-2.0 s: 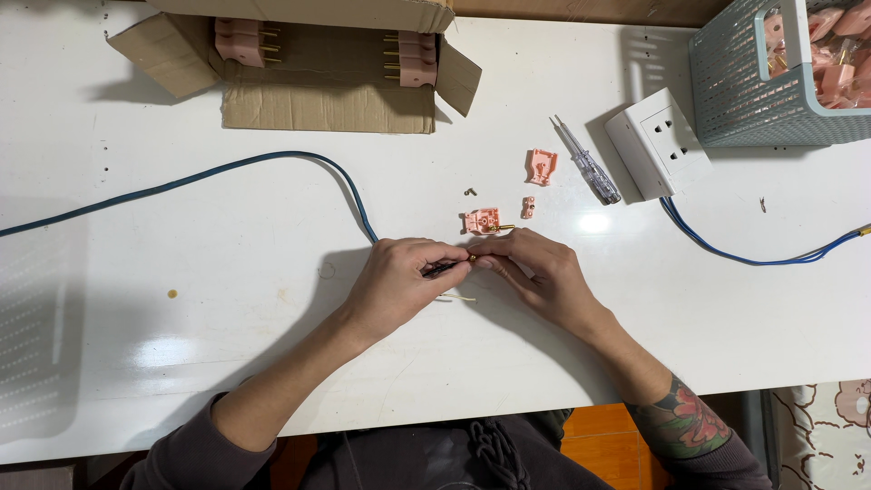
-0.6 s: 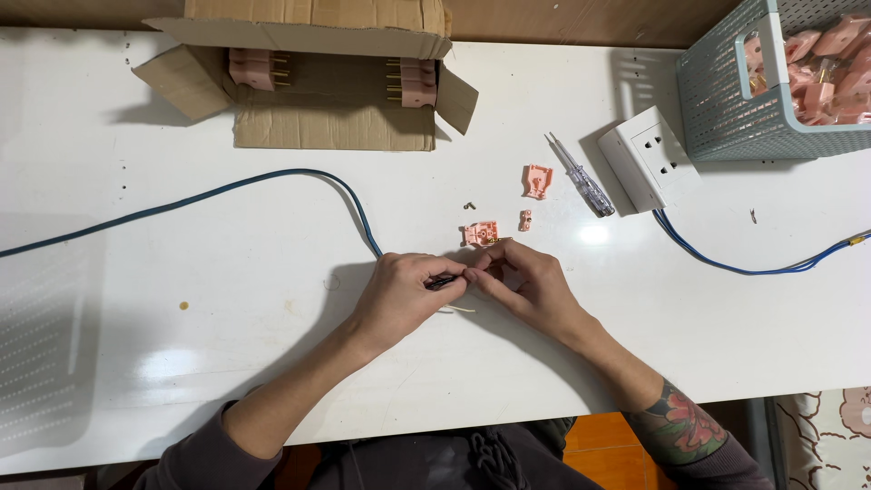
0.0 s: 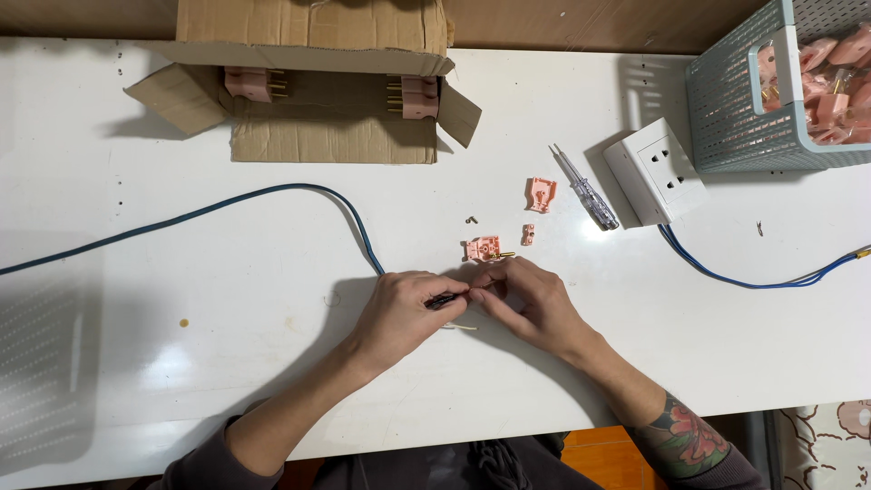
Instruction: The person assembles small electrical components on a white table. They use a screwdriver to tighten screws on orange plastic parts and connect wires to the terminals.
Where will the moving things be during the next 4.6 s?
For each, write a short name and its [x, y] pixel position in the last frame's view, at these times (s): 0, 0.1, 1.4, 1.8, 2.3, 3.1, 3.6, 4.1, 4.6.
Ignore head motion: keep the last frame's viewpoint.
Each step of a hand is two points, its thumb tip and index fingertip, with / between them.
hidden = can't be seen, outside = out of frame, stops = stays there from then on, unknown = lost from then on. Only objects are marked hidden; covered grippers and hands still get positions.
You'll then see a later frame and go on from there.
dark blue cable: [252, 193] [252, 193] [274, 185] [271, 187] [270, 191] [270, 191] [272, 194] [273, 192] [265, 185]
left hand: [464, 296]/[464, 292] [464, 297]/[465, 293] [460, 286]/[463, 283] [465, 290]/[466, 279] [461, 293]/[464, 288] [464, 289]/[467, 284] [468, 292]/[467, 286] [471, 294]/[469, 286] [460, 280]/[462, 273]
right hand: [476, 295]/[478, 284] [476, 295]/[476, 286] [482, 285]/[473, 267] [481, 283]/[471, 278] [470, 294]/[469, 285] [477, 286]/[480, 264] [487, 284]/[481, 277] [486, 284]/[479, 276] [593, 208]/[606, 205]

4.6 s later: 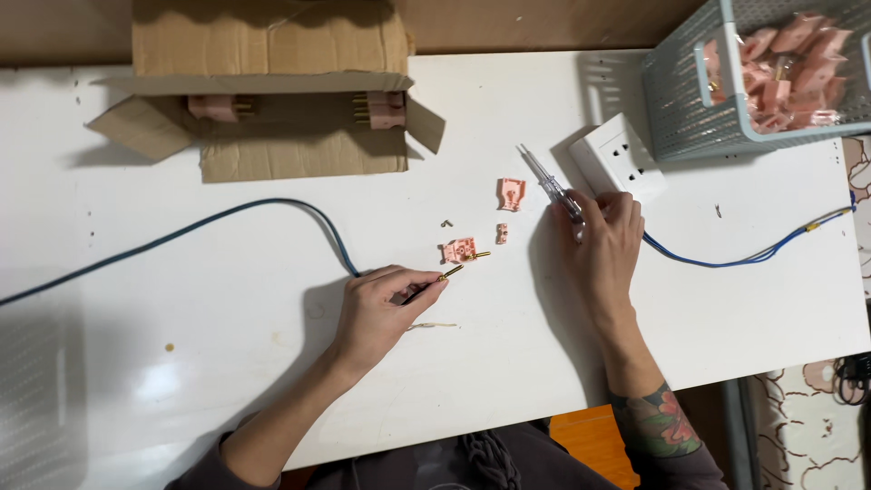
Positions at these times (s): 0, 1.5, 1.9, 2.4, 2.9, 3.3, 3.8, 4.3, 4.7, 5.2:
dark blue cable: [237, 208] [217, 215] [217, 215] [218, 215] [228, 214] [239, 215] [225, 214] [229, 217] [273, 187] [267, 196]
clear-handled screwdriver: [555, 192] [483, 311] [478, 312] [470, 309] [446, 290] [439, 295] [452, 329] [568, 261] [583, 239] [591, 244]
brass plug pin: [452, 271] [440, 274] [441, 276] [442, 277] [441, 277] [447, 286] [450, 295] [462, 282] [469, 244] [482, 245]
left hand: [438, 285]/[439, 278] [432, 284]/[423, 296] [431, 287]/[431, 294] [432, 291]/[426, 300] [441, 288]/[430, 302] [447, 303]/[436, 312] [444, 303]/[436, 310] [451, 291]/[448, 287] [459, 249]/[457, 248] [475, 250]/[475, 248]
right hand: [561, 203]/[573, 199] [519, 315]/[504, 324] [514, 316]/[505, 327] [510, 317]/[501, 342] [488, 310]/[469, 297] [485, 325]/[474, 297] [474, 324]/[462, 327] [578, 271]/[590, 256] [587, 260]/[584, 245] [523, 253]/[520, 233]

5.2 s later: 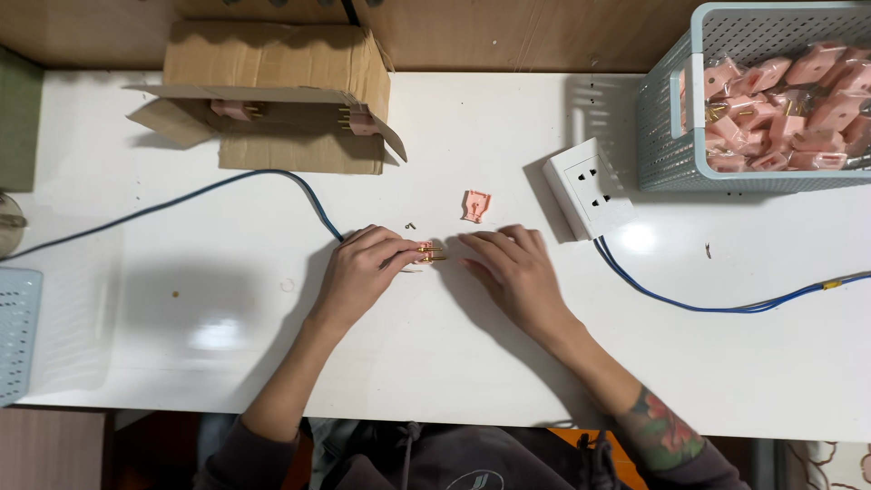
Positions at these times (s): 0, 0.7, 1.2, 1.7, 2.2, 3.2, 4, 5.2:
dark blue cable: [231, 180] [225, 176] [224, 171] [226, 173] [213, 178] stops
left hand: [418, 250]/[418, 249] [414, 267]/[420, 232] [407, 262]/[413, 238] [411, 265]/[411, 249] [416, 274]/[413, 245] [413, 264]/[417, 268] [409, 262]/[409, 255] [406, 261]/[412, 260]
right hand: [464, 260]/[462, 240] [442, 253]/[432, 245] [441, 248]/[433, 234] [438, 261]/[439, 255] [438, 260]/[439, 255] [417, 268]/[415, 260] [433, 264]/[433, 258] [431, 262]/[430, 259]

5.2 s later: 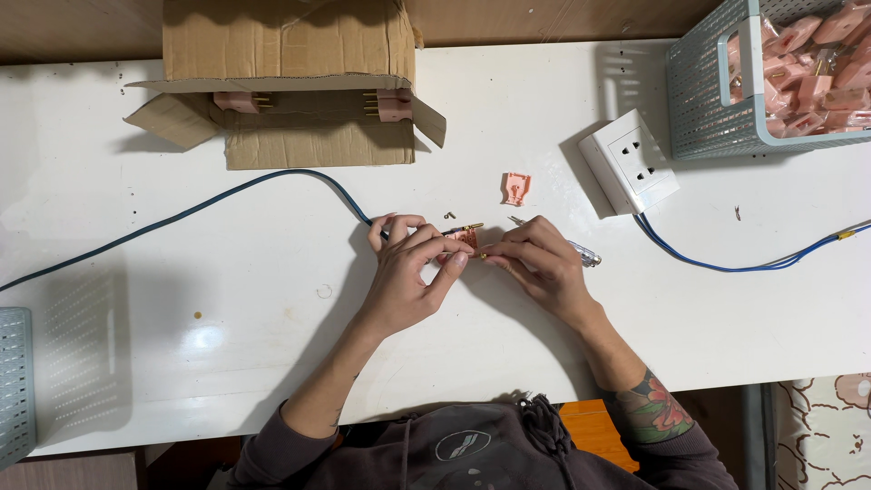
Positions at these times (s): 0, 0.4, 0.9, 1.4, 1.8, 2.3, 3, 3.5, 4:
right hand: [490, 254]/[489, 251] [487, 254]/[484, 252] [481, 259]/[479, 254] [486, 256]/[478, 251] [487, 257]/[477, 249] [489, 256]/[480, 250] [488, 255]/[479, 247] [483, 259]/[476, 242] [523, 243]/[524, 221]

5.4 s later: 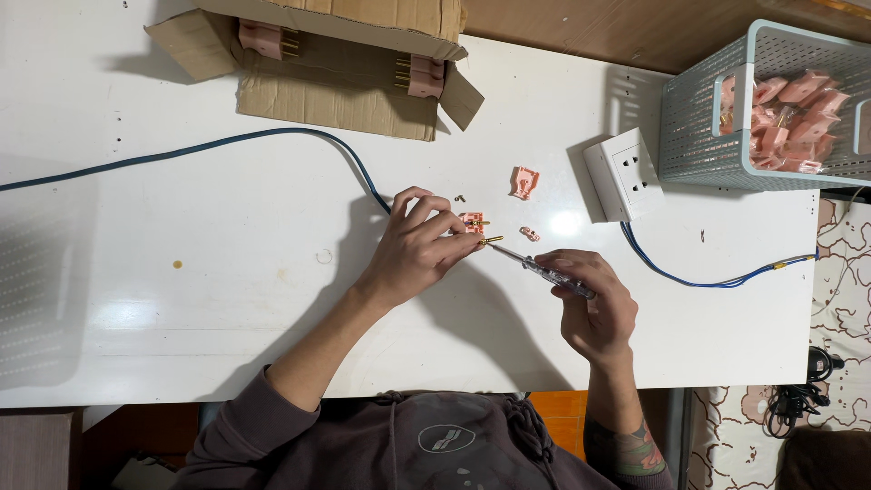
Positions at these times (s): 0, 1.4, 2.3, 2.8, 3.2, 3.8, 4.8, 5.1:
clear-handled screwdriver: [543, 271] [530, 266] [527, 252] [522, 256] [524, 254] [518, 249] [524, 250] [524, 255]
right hand: [558, 279]/[558, 266] [528, 276]/[538, 253] [530, 265]/[529, 243] [541, 274]/[516, 254] [540, 266]/[513, 248] [519, 261]/[518, 248] [545, 261]/[522, 241] [544, 268]/[522, 243]

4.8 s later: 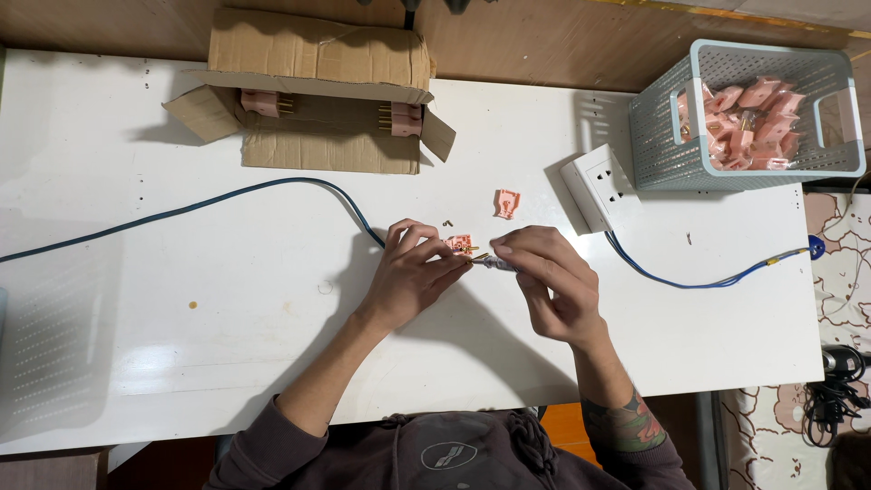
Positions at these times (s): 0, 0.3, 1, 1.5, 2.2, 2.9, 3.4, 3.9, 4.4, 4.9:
dark blue cable: [257, 185] [257, 186] [258, 186] [266, 186] [269, 182] [273, 189] [278, 185] [287, 177] [292, 176] [286, 179]
clear-handled screwdriver: [499, 263] [498, 266] [495, 267] [499, 270] [562, 238] stops
brass plug pin: [479, 257] [479, 259] [479, 260] [479, 261] [460, 227] [467, 240] [472, 235] [472, 232] [471, 231] [462, 234]
left hand: [468, 262]/[467, 263] [468, 264]/[468, 264] [467, 263]/[467, 266] [466, 265]/[468, 265] [449, 247]/[452, 228] [457, 247]/[457, 219] [460, 258]/[464, 234] [460, 253]/[465, 241] [457, 253]/[463, 252] [459, 257]/[458, 257]
right hand: [518, 270]/[495, 254] [517, 277]/[495, 256] [493, 273]/[492, 262] [490, 280]/[503, 266] [580, 263]/[588, 253] [481, 245]/[475, 239] [486, 254]/[481, 249] [485, 257]/[480, 253] [484, 257]/[479, 258] [473, 233]/[471, 231]

